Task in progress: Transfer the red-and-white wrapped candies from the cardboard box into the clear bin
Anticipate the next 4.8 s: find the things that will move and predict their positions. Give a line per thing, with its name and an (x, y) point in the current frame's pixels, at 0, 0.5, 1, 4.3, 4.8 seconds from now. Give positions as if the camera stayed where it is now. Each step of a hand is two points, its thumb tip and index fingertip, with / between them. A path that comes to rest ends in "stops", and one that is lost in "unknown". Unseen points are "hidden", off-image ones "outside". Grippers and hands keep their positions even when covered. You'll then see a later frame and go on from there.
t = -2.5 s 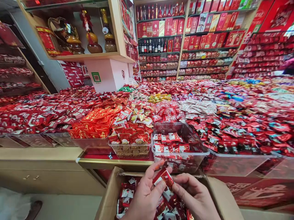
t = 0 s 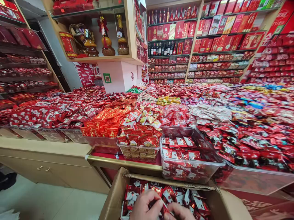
red-and-white wrapped candies: (163, 208) (171, 199) (168, 192) hidden hidden
left hand: (164, 198)/(164, 204) (164, 176)/(166, 184) (166, 192)/(165, 199) unknown

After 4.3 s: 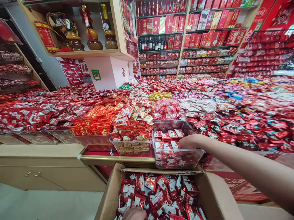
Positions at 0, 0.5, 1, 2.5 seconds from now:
right hand: (185, 156)/(187, 156) (184, 157)/(187, 157) (178, 152)/(176, 155) (175, 186)/(171, 180)

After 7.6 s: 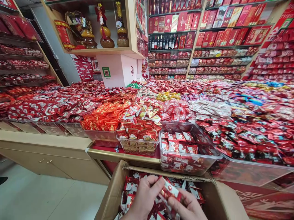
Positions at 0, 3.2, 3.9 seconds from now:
right hand: (171, 198)/(166, 198) (171, 140)/(169, 140) (172, 145)/(169, 145)

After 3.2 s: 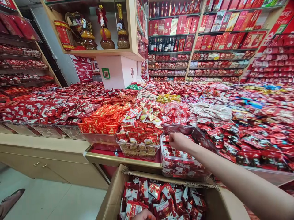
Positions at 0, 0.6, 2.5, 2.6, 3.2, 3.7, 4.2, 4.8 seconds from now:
red-and-white wrapped candies: hidden hidden hidden hidden hidden (171, 189) (166, 190) (170, 203)
right hand: (173, 143)/(171, 144) (174, 149)/(171, 149) unknown

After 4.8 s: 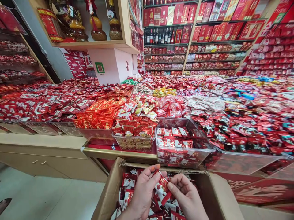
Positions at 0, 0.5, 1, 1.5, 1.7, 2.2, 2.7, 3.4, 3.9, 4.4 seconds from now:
red-and-white wrapped candies: (163, 188) (185, 135) (178, 135) (177, 135) (180, 131) stops
red-and-white wrapped candies: hidden hidden hidden hidden hidden hidden hidden (171, 182) (173, 192) (177, 179)
left hand: (159, 171)/(159, 167) (173, 141)/(179, 140) (172, 143)/(172, 142) (171, 144)/(174, 142) (173, 135)/(177, 135) (182, 208)/(193, 214) unknown
right hand: (169, 183)/(172, 184) (191, 135)/(190, 136) (179, 136)/(182, 138) (183, 131)/(183, 133) (182, 150)/(181, 152) unknown

